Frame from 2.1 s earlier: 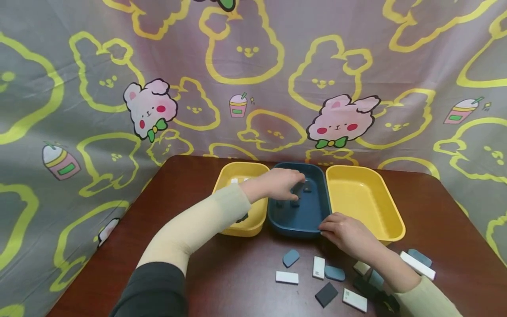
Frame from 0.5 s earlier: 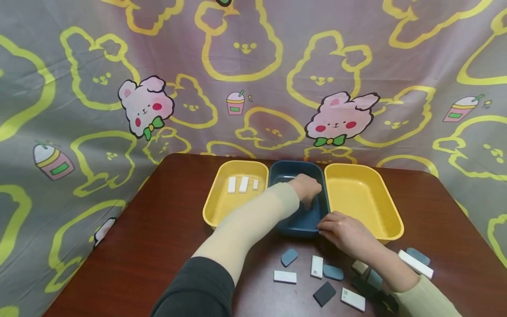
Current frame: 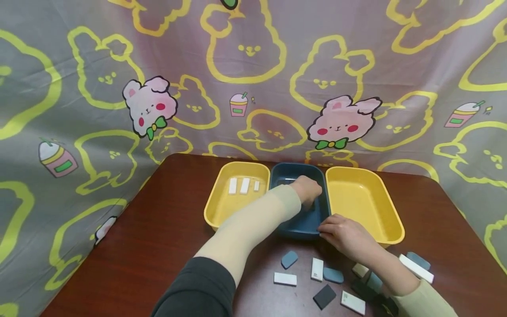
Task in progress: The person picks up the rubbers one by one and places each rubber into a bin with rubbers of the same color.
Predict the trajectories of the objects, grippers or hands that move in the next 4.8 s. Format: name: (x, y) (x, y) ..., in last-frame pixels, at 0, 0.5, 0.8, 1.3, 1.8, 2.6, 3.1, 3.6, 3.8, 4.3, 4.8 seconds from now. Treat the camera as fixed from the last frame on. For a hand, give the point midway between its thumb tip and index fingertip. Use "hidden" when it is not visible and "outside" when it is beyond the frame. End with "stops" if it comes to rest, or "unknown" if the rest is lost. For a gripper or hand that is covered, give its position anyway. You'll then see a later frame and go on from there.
blue rounded rubber: (289, 260) (289, 260) (289, 260) (289, 260) (289, 260) (291, 265) (291, 264) (291, 262) (293, 260) (314, 233) (327, 203)
left hand: (312, 205) (301, 187) (292, 186) (287, 223) (289, 262) (292, 268) (293, 266) (293, 264) (296, 263) (319, 236) (332, 208)
right hand: (320, 237) (320, 237) (320, 237) (320, 237) (320, 237) (320, 237) (320, 237) (321, 235) (335, 226) (388, 208) (397, 220)

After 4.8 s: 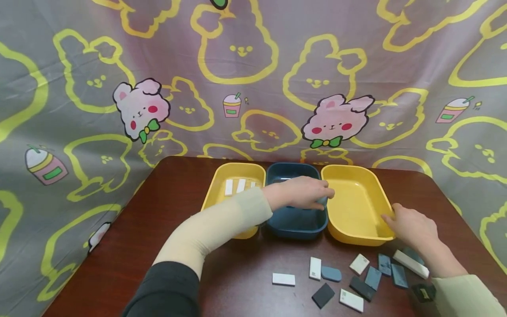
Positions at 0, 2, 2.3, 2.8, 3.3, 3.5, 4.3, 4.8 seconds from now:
blue rounded rubber: (322, 202) hidden hidden (330, 191) stops

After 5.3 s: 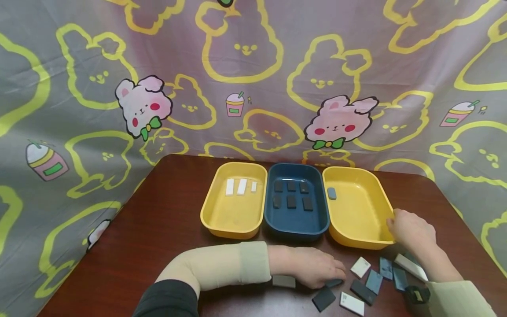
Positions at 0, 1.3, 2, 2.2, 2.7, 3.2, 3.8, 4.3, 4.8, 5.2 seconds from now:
blue rounded rubber: (334, 283) (353, 241) (350, 203) hidden hidden hidden hidden hidden hidden (344, 190)
left hand: (336, 283) (356, 247) (352, 208) (350, 204) (352, 201) (349, 204) (348, 204) (344, 209) (345, 205) (339, 188)

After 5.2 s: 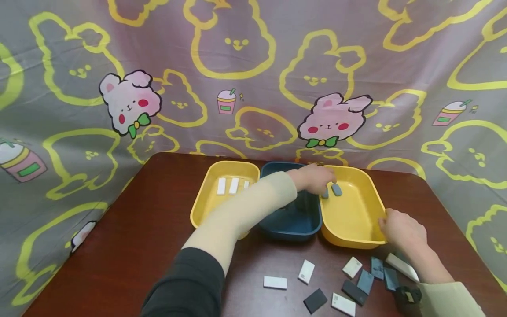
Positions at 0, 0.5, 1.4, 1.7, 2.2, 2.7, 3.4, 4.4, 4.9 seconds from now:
white rubber with printed logo: (306, 271) (306, 271) (306, 271) (307, 276) (308, 278) (298, 269) (246, 221) (218, 204) (217, 205)
left hand: (332, 188) (313, 208) (311, 275) (310, 278) (310, 280) (301, 269) (250, 224) (219, 206) (217, 208)
right hand: (386, 224) (387, 225) (386, 226) (387, 226) (387, 226) (387, 225) (323, 208) (252, 239) (253, 240)

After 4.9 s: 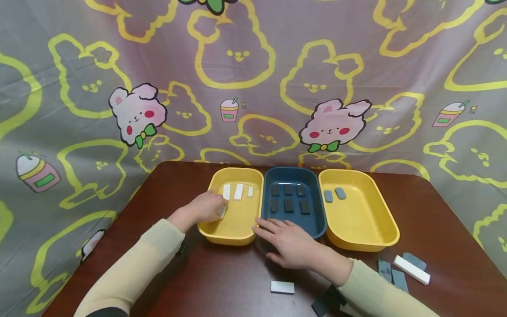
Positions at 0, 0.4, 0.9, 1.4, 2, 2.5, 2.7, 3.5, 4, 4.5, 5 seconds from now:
plain white rectangular rubber: (282, 287) (282, 287) (282, 287) (282, 287) (282, 287) (282, 287) (282, 287) (286, 294) (272, 284) (251, 254) (234, 214)
left hand: (222, 213) (221, 214) (221, 211) (224, 210) (254, 224) (281, 273) (284, 283) (287, 295) (275, 285) (255, 255) (237, 216)
right hand: (258, 244) (258, 244) (260, 243) (261, 241) (288, 231) (315, 231) (323, 231) (325, 231) (318, 232) (288, 231) (262, 240)

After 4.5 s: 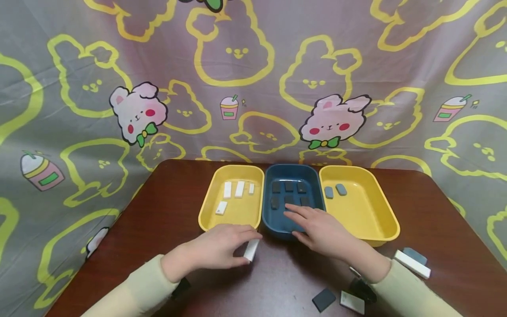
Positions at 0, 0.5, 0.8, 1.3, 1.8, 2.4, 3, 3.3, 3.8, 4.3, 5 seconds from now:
plain white rectangular rubber: (251, 249) (234, 210) (233, 205) (237, 208) stops
left hand: (256, 251) (237, 213) (236, 206) (237, 213) (236, 213) (236, 213) (241, 200) (257, 196) (306, 256) (324, 298) (326, 302)
right hand: (288, 227) (263, 236) (259, 239) (259, 239) (259, 239) (259, 239) (300, 223) (321, 220) (331, 229) (327, 233) (326, 232)

